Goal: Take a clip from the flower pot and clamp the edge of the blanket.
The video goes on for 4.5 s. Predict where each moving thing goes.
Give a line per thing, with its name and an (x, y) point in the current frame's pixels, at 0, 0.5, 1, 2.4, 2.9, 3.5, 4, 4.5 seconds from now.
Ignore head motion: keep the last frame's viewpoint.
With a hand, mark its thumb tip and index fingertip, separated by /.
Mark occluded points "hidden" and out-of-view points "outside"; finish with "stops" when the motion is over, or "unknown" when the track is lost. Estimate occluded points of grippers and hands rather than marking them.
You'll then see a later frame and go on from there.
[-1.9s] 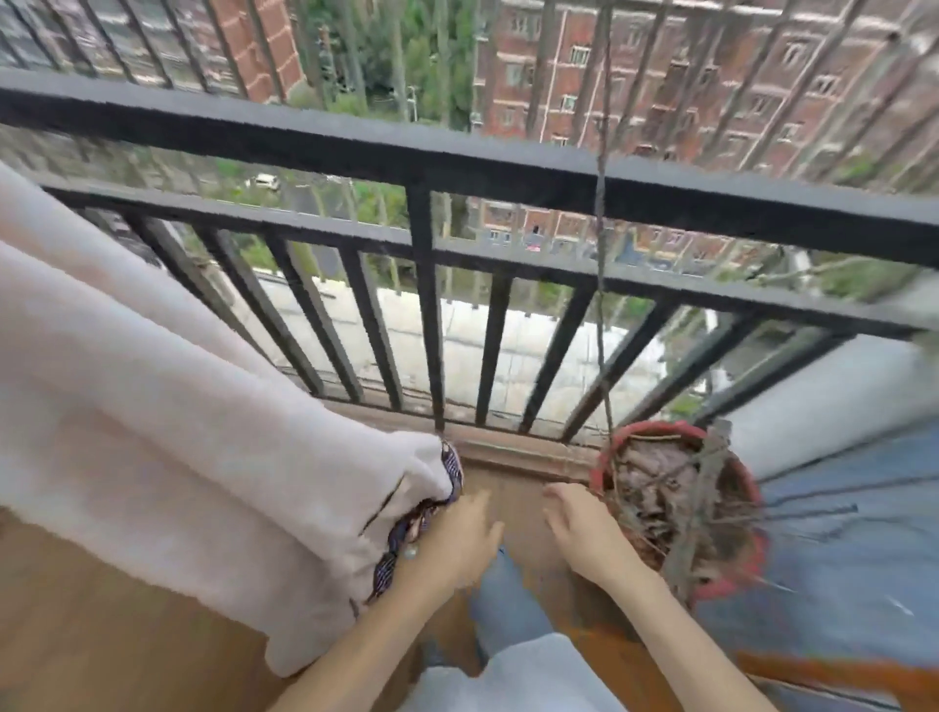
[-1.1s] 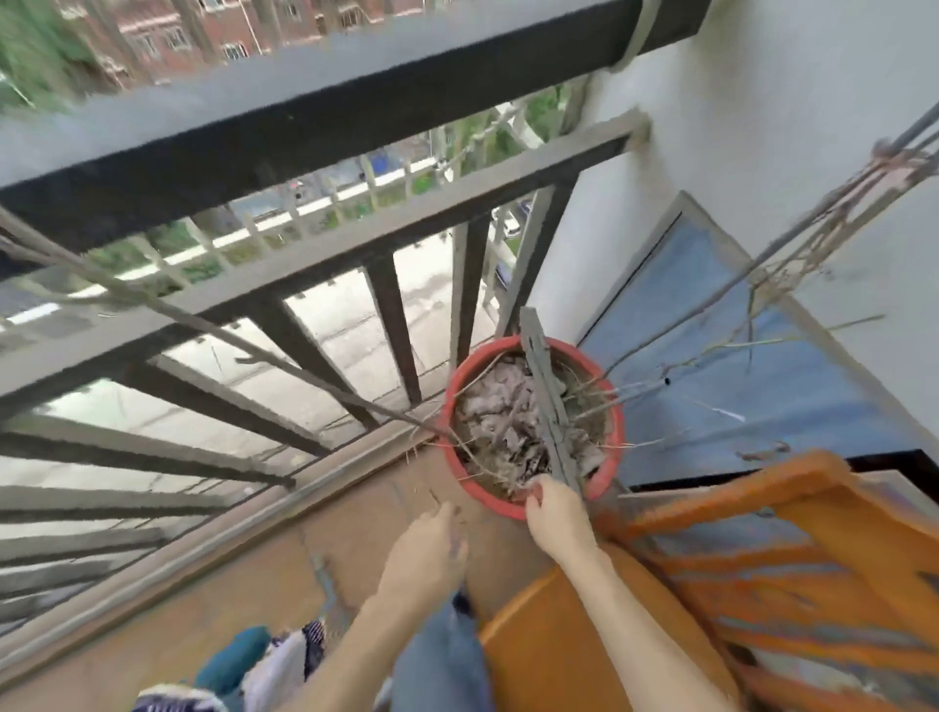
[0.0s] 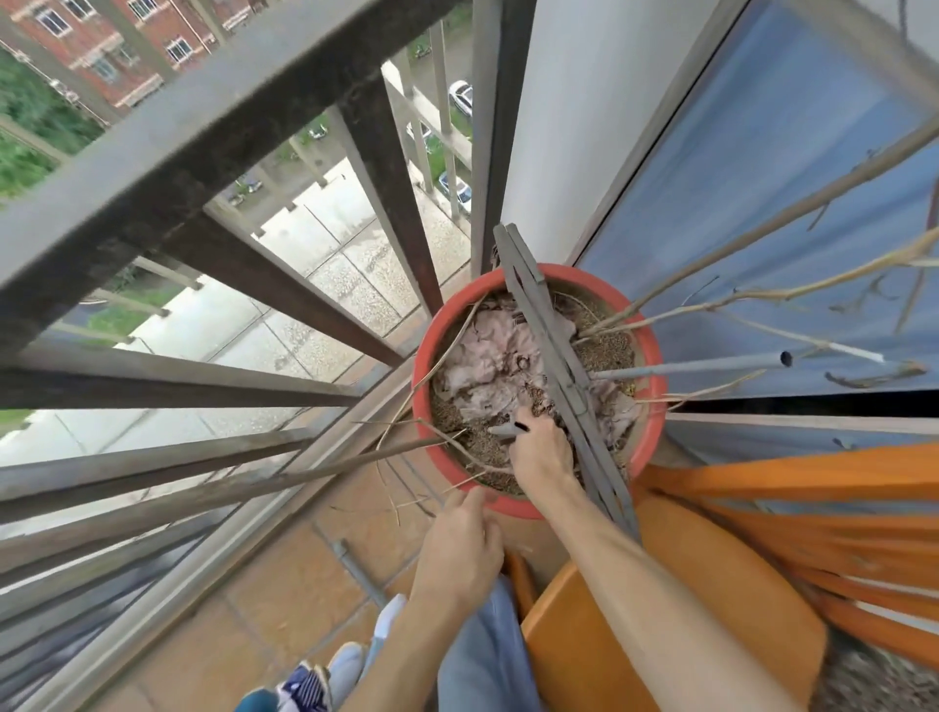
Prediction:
dark brown clothes clip: hidden (561, 494) outside hidden hidden hidden hidden hidden
dark brown clothes clip: hidden (543, 499) outside hidden hidden hidden hidden hidden
left hand: (487, 519)/(499, 493) (555, 525)/(540, 472) outside unknown
right hand: (528, 435)/(525, 414) (567, 506)/(560, 477) outside unknown

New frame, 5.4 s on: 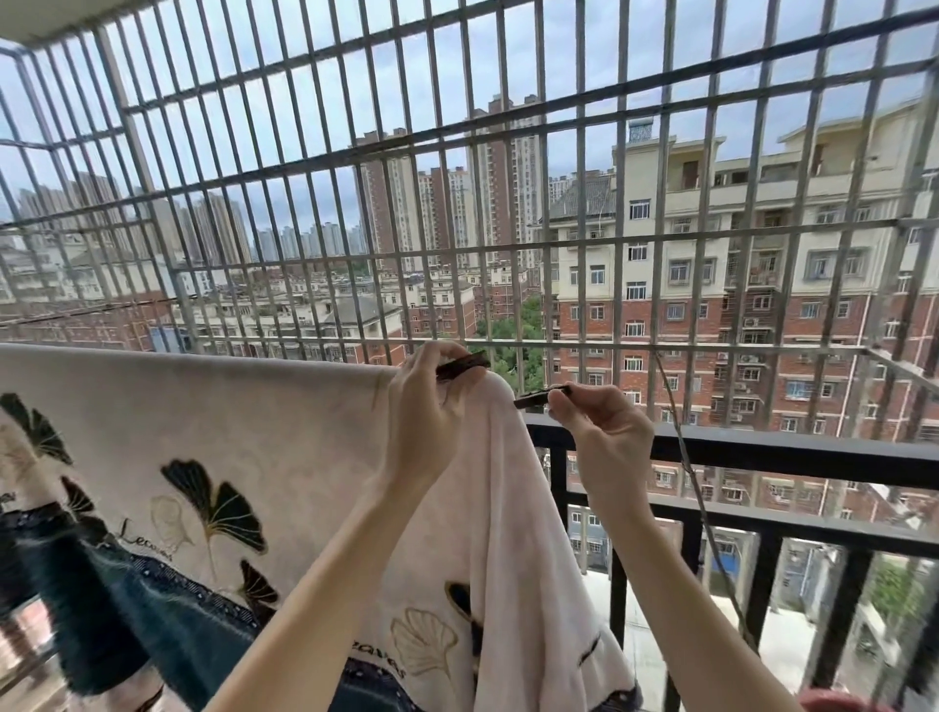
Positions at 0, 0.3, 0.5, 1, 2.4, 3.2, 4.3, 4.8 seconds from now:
dark brown clothes clip: (538, 398) (525, 400) (527, 400) (532, 401) (493, 360) (520, 400) (524, 390) (524, 390)
dark brown clothes clip: (462, 366) (471, 372) (471, 372) (469, 375) (459, 358) (484, 355) (462, 342) (260, 390)
left hand: (478, 367)/(466, 353) (487, 374)/(475, 360) (486, 373)/(476, 360) (485, 376)/(472, 364) (474, 370)/(470, 349) (499, 381)/(511, 377) (465, 361)/(496, 348) (274, 398)/(261, 397)
right hand: (553, 398)/(563, 393) (545, 398)/(554, 404) (548, 398)/(559, 403) (548, 396)/(551, 386) (491, 338)/(502, 332) (531, 386)/(540, 386) (529, 360)/(539, 335) (277, 369)/(267, 367)

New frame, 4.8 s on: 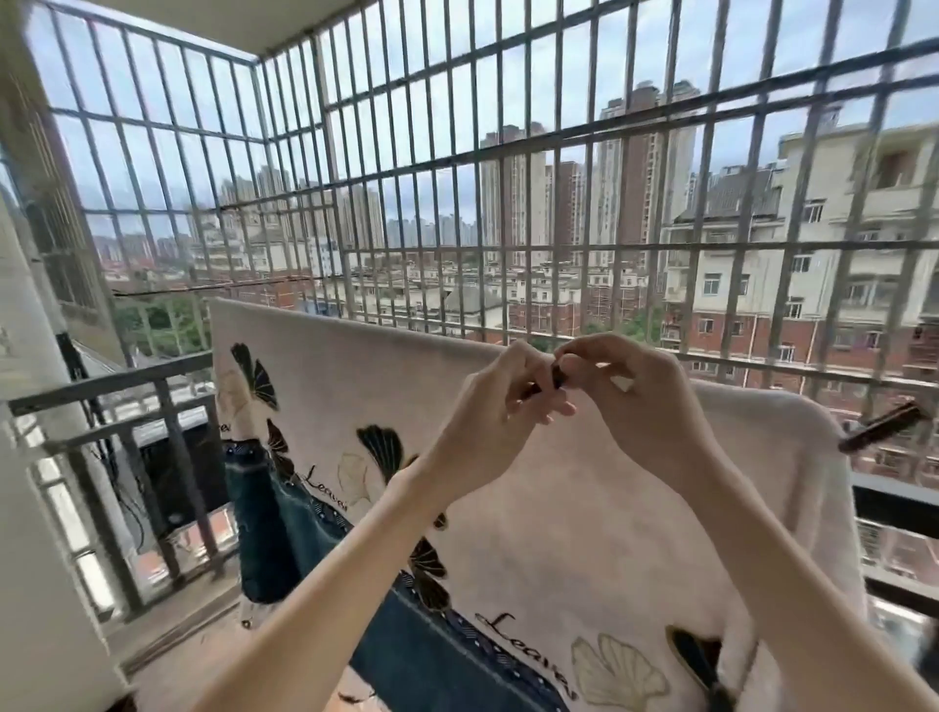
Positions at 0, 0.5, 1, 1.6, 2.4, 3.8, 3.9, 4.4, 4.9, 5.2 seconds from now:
dark brown clothes clip: (544, 382) (244, 388) (173, 351) (198, 308) (195, 285) (194, 284) (195, 285) (191, 291) (201, 302) (202, 306)
left hand: (557, 392)/(547, 390) (243, 406)/(232, 387) (173, 364)/(175, 355) (181, 337)/(185, 333) (199, 305)/(204, 303) (195, 293)/(199, 288) (197, 294)/(199, 289) (187, 297)/(200, 296) (216, 325)/(221, 323) (214, 323)/(215, 324)
right hand: (565, 361)/(555, 358) (255, 371)/(250, 367) (177, 342)/(179, 342) (202, 295)/(199, 289) (199, 276)/(193, 274) (191, 282)/(191, 272) (190, 281)/(190, 275) (186, 286)/(189, 282) (201, 299)/(198, 295) (202, 302)/(199, 298)

